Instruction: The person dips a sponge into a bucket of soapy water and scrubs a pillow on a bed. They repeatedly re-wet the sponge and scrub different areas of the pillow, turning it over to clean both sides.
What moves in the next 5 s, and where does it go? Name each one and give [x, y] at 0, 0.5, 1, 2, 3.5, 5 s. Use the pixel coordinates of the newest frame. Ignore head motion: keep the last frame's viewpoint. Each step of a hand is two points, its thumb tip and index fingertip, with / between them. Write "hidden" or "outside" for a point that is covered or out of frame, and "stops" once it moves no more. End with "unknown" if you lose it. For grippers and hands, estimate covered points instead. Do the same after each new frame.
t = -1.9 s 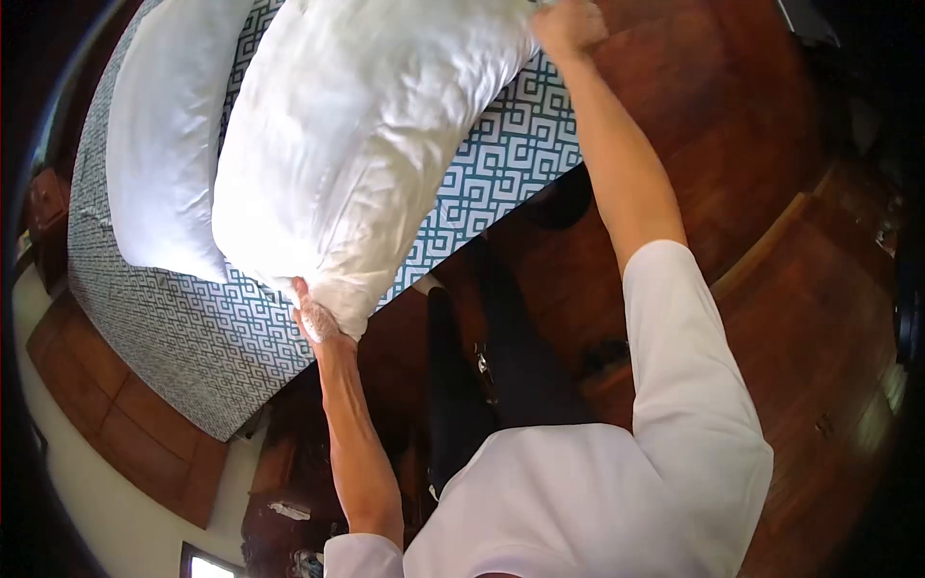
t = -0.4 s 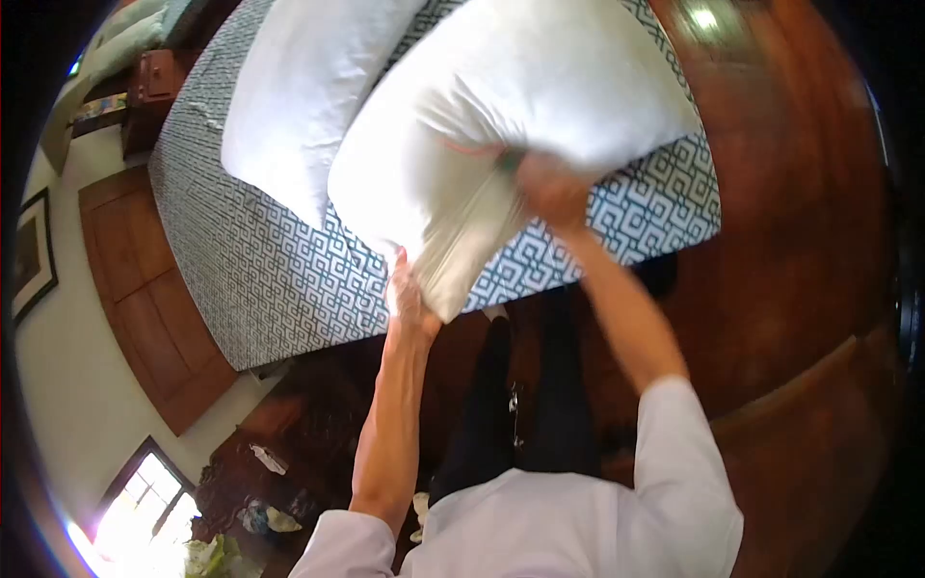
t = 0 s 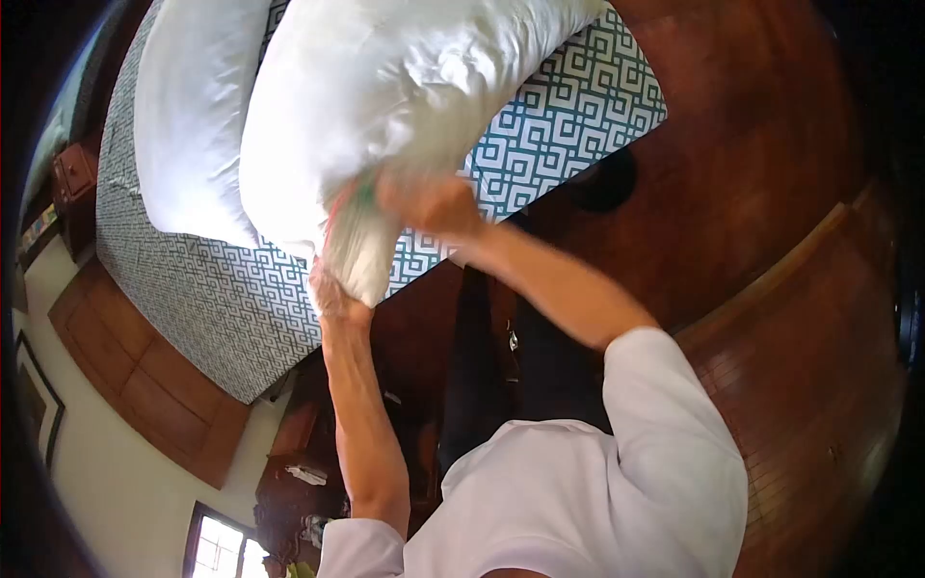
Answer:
white pillow: [379, 108] [383, 108] [393, 92] [398, 77] [384, 97] [392, 101]
green mesh sponge: [369, 191] [366, 177] [368, 147] [358, 115] [411, 120] outside
left hand: [328, 233]/[347, 215] [322, 235]/[345, 211] [324, 243]/[355, 224] [324, 246]/[354, 234] [333, 237]/[362, 217] [389, 289]/[334, 266]
right hand: [410, 178]/[401, 168] [410, 155]/[408, 147] [425, 103]/[411, 86] [419, 78]/[397, 54] [456, 118]/[452, 92] outside

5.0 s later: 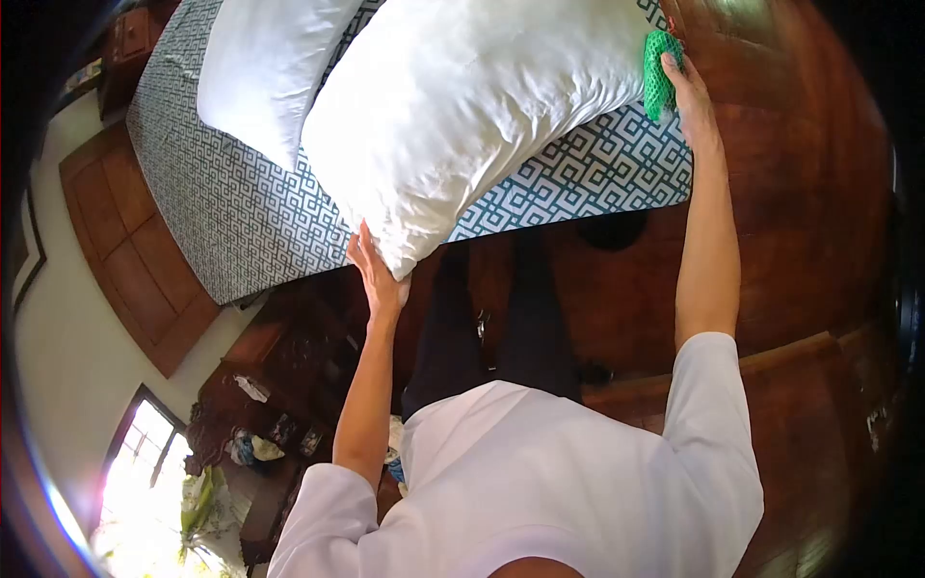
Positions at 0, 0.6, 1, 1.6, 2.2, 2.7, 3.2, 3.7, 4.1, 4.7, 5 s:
white pillow: [470, 104] [415, 162] [435, 138] [424, 89] hidden hidden hidden hidden hidden [450, 145] [403, 182]
green mesh sponge: [661, 75] [767, 92] [678, 195] [618, 254] hidden hidden [606, 207] [611, 208] [618, 214] [450, 252] [413, 166]
left hand: [402, 252]/[365, 218] [278, 267]/[260, 242] [261, 145]/[281, 144] [342, 185]/[337, 184] unknown
right hand: [667, 52]/[661, 43] [784, 57]/[762, 46] unknown

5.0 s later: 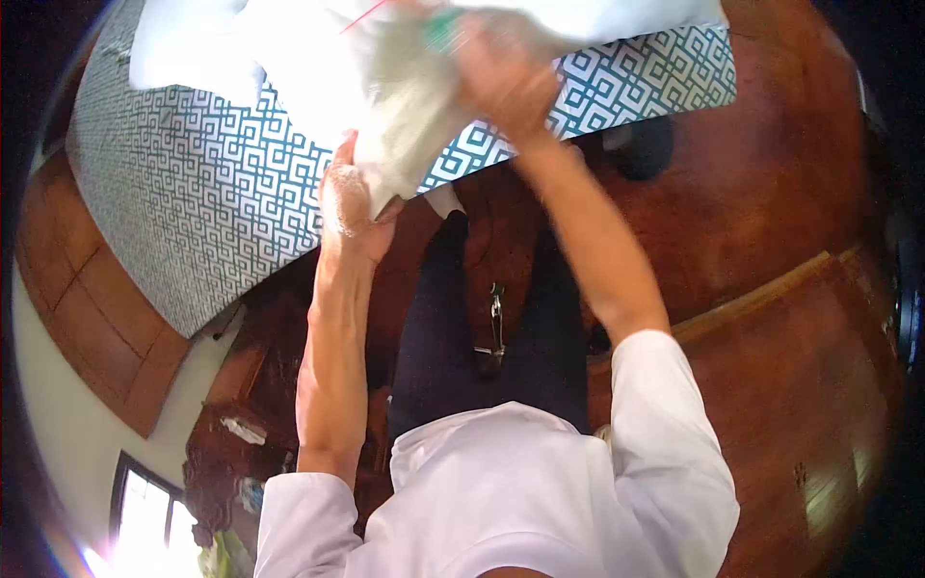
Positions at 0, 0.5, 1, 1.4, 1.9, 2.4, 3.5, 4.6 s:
white pillow: [434, 51] [433, 9] outside outside outside outside outside [453, 43]
green mesh sponge: [445, 32] [473, 13] outside [478, 2] [440, 26] [414, 39] outside [364, 39]
left hand: [350, 133]/[374, 123] [353, 144]/[373, 120] [337, 128]/[356, 122] [341, 129]/[355, 123] [349, 129]/[374, 126] [357, 117]/[373, 114] [362, 121]/[358, 124] [319, 126]/[349, 106]
right hand: [475, 63]/[477, 33] [519, 43]/[518, 24] [527, 9]/outside [541, 0]/outside outside [464, 40]/[474, 20] outside [402, 71]/[386, 33]

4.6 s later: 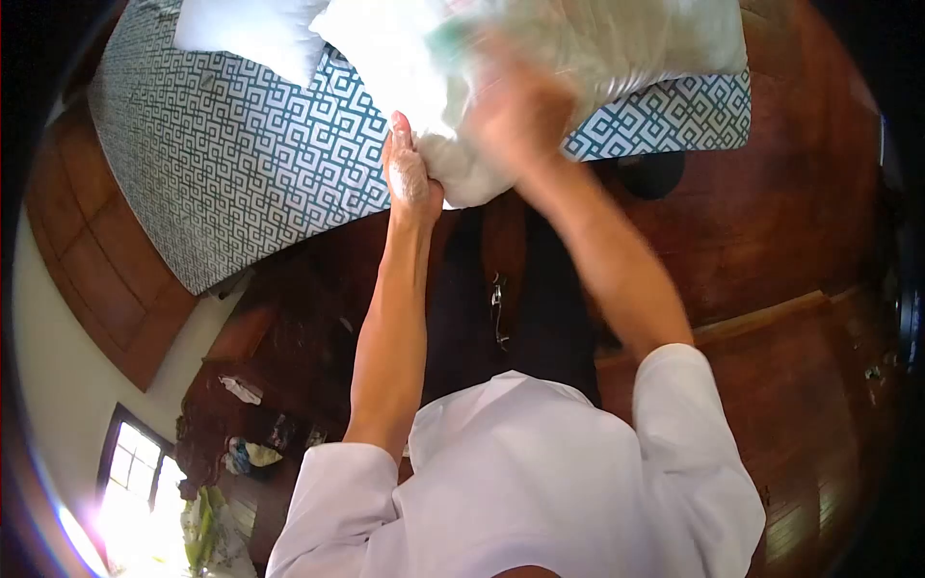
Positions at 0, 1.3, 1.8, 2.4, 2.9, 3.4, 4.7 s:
white pillow: [520, 58] [517, 55] [540, 29] [556, 16] [553, 10] [553, 23] [522, 41]
green mesh sponge: [452, 43] [644, 1] outside outside outside outside outside
left hand: [392, 110]/[417, 95] [396, 136]/[421, 125] [429, 67]/[446, 91] [432, 75]/[441, 87] [458, 77]/[466, 94] [385, 76]/[405, 81] [403, 95]/[424, 101]
right hand: [480, 78]/[474, 44] [639, 19]/outside [624, 11]/outside [730, 8]/outside outside outside outside

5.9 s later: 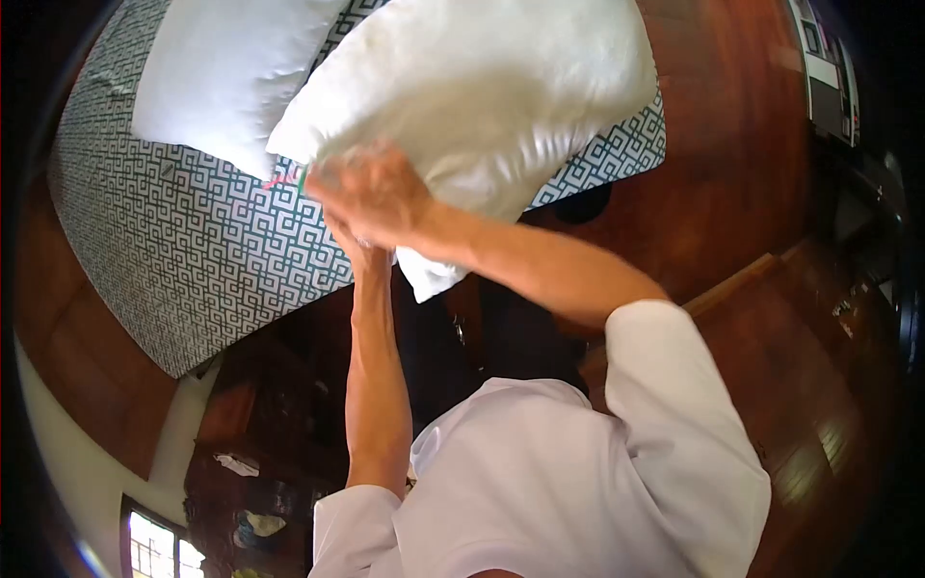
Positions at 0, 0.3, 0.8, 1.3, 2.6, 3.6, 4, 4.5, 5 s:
white pillow: [470, 116] [457, 126] [456, 121] [453, 123] [460, 121] [487, 91] [476, 86] stops
green mesh sponge: [308, 182] outside [613, 3] [393, 74] outside [633, 17] outside outside outside
left hand: [346, 179]/[358, 168] [351, 179]/[367, 186] [342, 188]/[354, 192] [327, 157]/[326, 153] [289, 173]/[293, 170] [503, 150]/[454, 76] [494, 156]/[448, 83] unknown
right hand: [356, 160]/[347, 140] [512, 21]/[511, 8] [614, 17]/outside [423, 100]/[415, 63] [606, 18]/[600, 6] [608, 39]/[611, 21] [554, 16]/outside outside outside

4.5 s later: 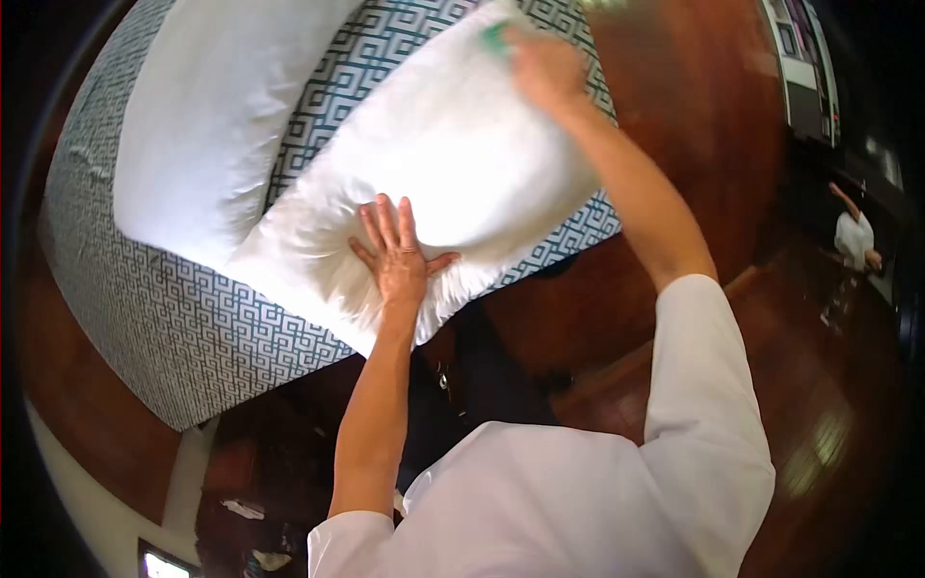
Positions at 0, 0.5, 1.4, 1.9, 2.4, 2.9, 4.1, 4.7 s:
white pillow: [434, 181] [434, 181] [434, 181] [434, 181] [434, 207] [460, 307] [567, 440] [545, 454]
green mesh sponge: [499, 39] [499, 11] [507, 20] [609, 263] [604, 339] [739, 448] outside [447, 465]
right hand: [511, 60]/[499, 42] [499, 16]/[490, 1] [518, 31]/[513, 17] [607, 253]/[616, 241] [608, 323]/[610, 311] [746, 455]/[775, 409] [584, 531]/[663, 529] [481, 438]/[507, 428]

